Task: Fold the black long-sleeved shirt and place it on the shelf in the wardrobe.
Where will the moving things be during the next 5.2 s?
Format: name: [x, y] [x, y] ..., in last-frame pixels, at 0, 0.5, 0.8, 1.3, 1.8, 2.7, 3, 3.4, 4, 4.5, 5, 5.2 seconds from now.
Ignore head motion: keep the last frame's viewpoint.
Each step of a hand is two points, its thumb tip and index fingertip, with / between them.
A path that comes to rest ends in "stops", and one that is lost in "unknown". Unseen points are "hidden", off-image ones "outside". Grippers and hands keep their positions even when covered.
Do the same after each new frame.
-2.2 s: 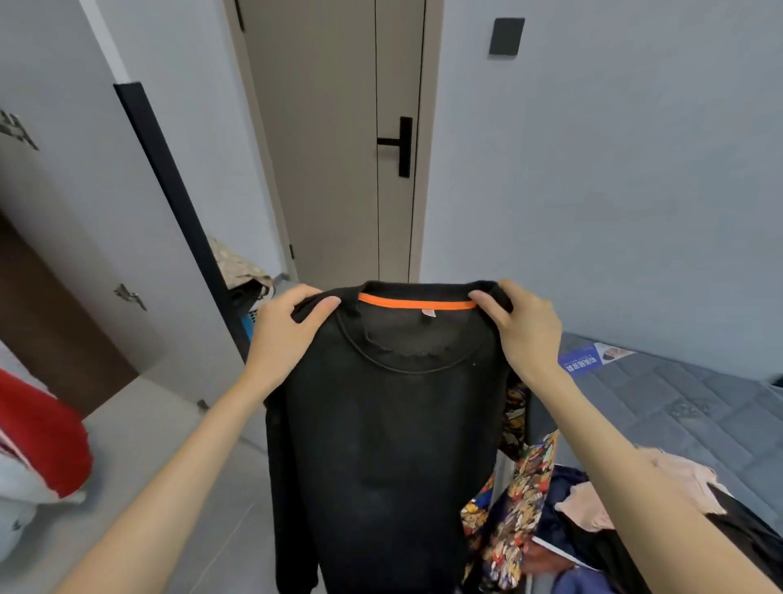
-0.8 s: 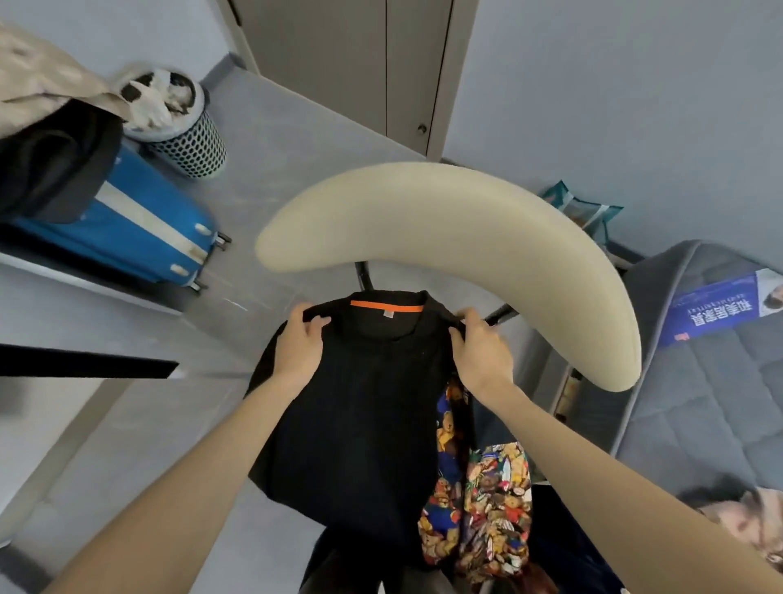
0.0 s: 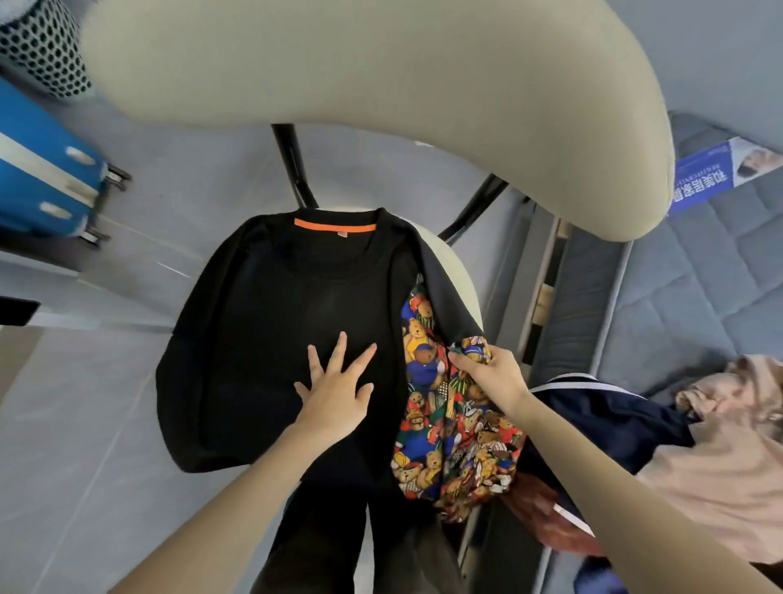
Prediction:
black long-sleeved shirt with bear print: [324, 355] [347, 355] [337, 354] [347, 351] [381, 366] [378, 377] [373, 371] [349, 366] [326, 361] [332, 357] [355, 361] [354, 358]
left hand: [368, 382]/[373, 340] [399, 400]/[387, 339] [439, 398]/[445, 349] [430, 399]/[444, 348] [503, 407]/[506, 368] [525, 388]/[523, 394] [466, 323]/[444, 303] [324, 375]/[270, 350] [228, 279]/[201, 276] [353, 344]/[361, 302] [418, 394]/[429, 354] [416, 394]/[426, 352]
right hand: [446, 355]/[453, 362] [504, 356]/[531, 306] [493, 409]/[518, 390] [520, 374]/[515, 381] [575, 328]/[568, 350] [564, 308]/[536, 306] [552, 310]/[533, 307] [431, 351]/[422, 326] [392, 344]/[392, 301] [423, 352]/[423, 323] [485, 429]/[492, 419] [511, 420]/[528, 416]

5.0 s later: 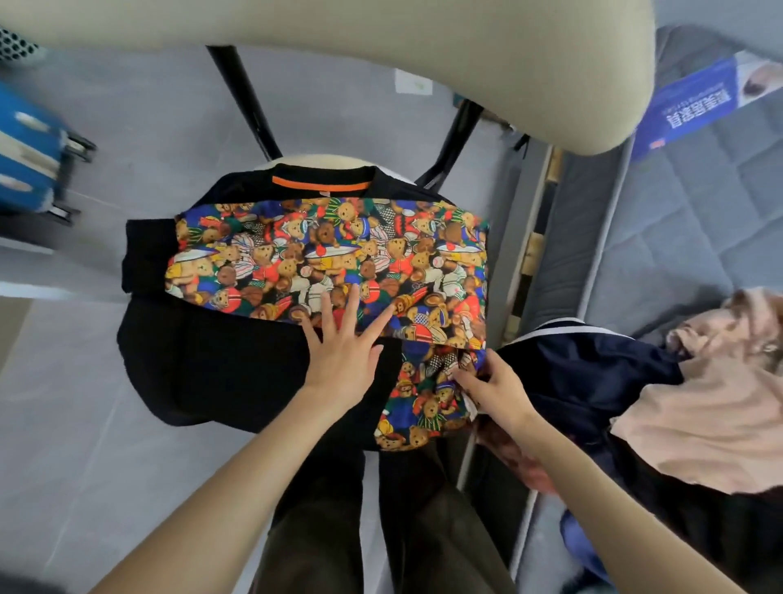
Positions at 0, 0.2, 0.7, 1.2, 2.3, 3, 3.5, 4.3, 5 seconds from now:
black long-sleeved shirt with bear print: [312, 312] [308, 308] [325, 314] [319, 322] [250, 347] [231, 363] [236, 349] [211, 360] [268, 334]
left hand: [380, 342]/[388, 300] [379, 343]/[386, 299] [376, 348]/[387, 307] [309, 341]/[304, 297] [231, 381]/[121, 349] [38, 340]/[69, 342] [31, 288]/[66, 293] [35, 267]/[26, 247] [217, 269]/[226, 223]
right hand: [452, 373]/[460, 363] [477, 361]/[494, 356] [498, 356]/[511, 354] [406, 350]/[394, 310] [178, 291]/[169, 291] [185, 317]/[162, 277] [177, 298]/[156, 299] [150, 280]/[173, 284] [272, 268]/[266, 297]

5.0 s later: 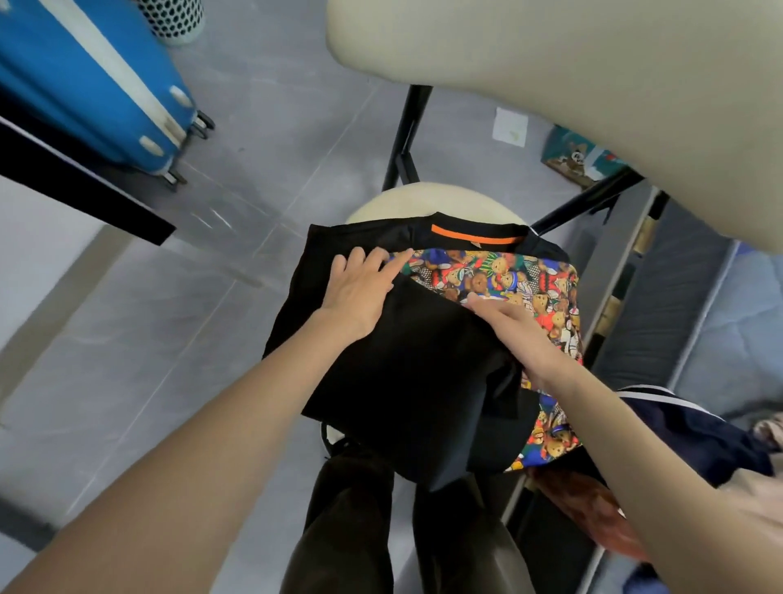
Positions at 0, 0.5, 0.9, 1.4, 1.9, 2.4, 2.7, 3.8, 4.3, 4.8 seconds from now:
black long-sleeved shirt with bear print: [431, 349] [431, 340] [433, 340] [451, 339] [445, 334] [449, 335] [448, 341] [457, 327] [437, 372] [435, 378]
left hand: [387, 278]/[405, 240] [326, 240]/[330, 233] [407, 279]/[407, 243] [431, 307]/[440, 264] [426, 312]/[428, 263] [428, 278]/[427, 211] [413, 276]/[397, 229] [361, 233]/[397, 202] [327, 395]/[379, 340] [425, 381]/[420, 320]
right hand: [465, 294]/[447, 317] [473, 357]/[473, 343] [537, 325]/[522, 329] [610, 281]/[604, 291] [529, 309]/[532, 281] [519, 285]/[547, 221] [523, 284]/[545, 255] [594, 250]/[599, 223] [514, 424]/[539, 357] [499, 397]/[510, 323]

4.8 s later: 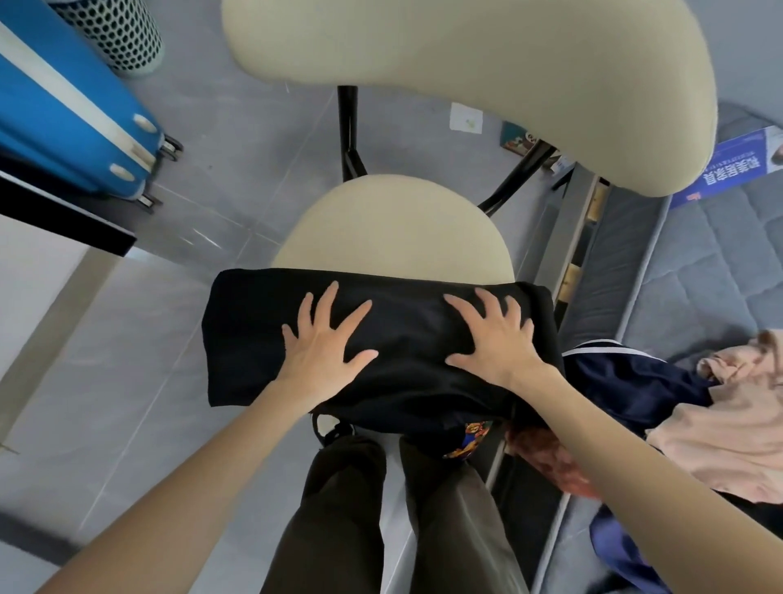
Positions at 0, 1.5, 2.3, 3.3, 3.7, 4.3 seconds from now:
black long-sleeved shirt with bear print: [385, 349] [383, 346] [393, 343] [398, 293] [393, 280] [382, 314]
left hand: [375, 352]/[366, 298] [434, 340]/[438, 288] [357, 294]/[359, 259] [265, 205]/[281, 175] [262, 218]/[283, 199] [335, 362]/[338, 339]
right hand: [446, 359]/[450, 292] [540, 284]/[534, 292] [476, 303]/[479, 272] [519, 224]/[515, 203] [525, 236]/[519, 209] [464, 364]/[454, 348]

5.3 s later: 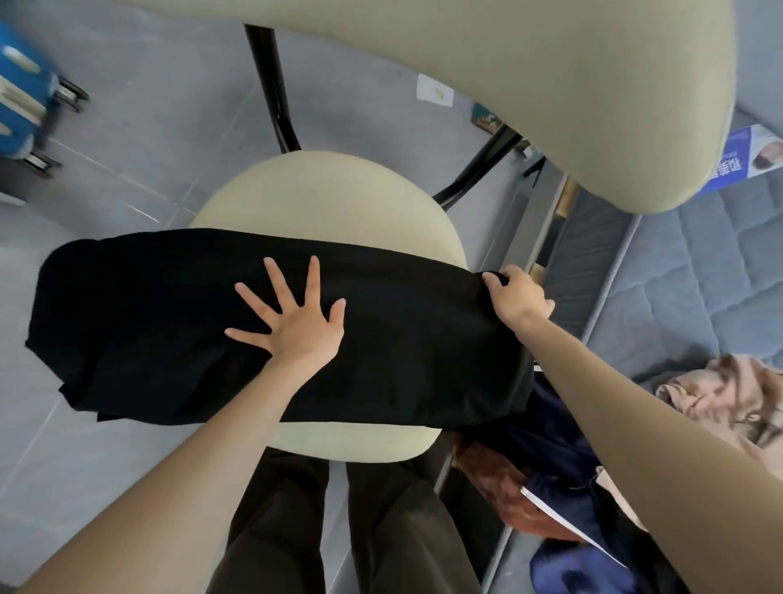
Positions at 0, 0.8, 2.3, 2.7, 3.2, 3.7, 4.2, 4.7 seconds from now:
black long-sleeved shirt with bear print: [288, 331] [290, 331] [258, 346] [273, 344] [272, 350] [287, 349] [157, 279] hidden
left hand: [343, 296]/[310, 255] [296, 332]/[290, 291] [51, 329]/[72, 351] [90, 351]/[85, 398] [176, 380]/[186, 404] [184, 375]/[199, 401] outside unknown
right hand: [488, 271]/[493, 283] [423, 346]/[432, 306] [237, 407]/[178, 343] [240, 413]/[189, 352] [223, 313]/[221, 263] [196, 281]/[239, 265] [4, 80]/[138, 122] unknown

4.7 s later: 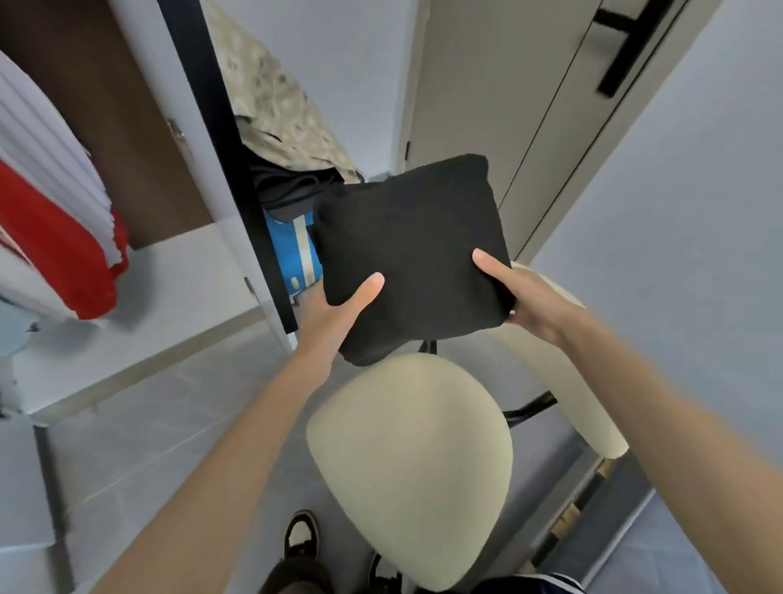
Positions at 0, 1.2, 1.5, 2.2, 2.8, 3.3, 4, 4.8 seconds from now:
black long-sleeved shirt with bear print: [414, 257] [416, 423] [417, 426] [409, 433] [410, 435] [379, 442] outside hidden
left hand: [377, 271]/[343, 263] [380, 397]/[371, 389] [389, 398]/[382, 373] [395, 407]/[391, 382] [392, 418]/[361, 397] [351, 428]/[317, 406] outside unknown
right hand: [471, 255]/[458, 273] [455, 397]/[452, 399] [454, 405]/[463, 381] [417, 406]/[417, 384] [434, 417]/[448, 399] [401, 418]/[422, 385] outside/[18, 244] unknown

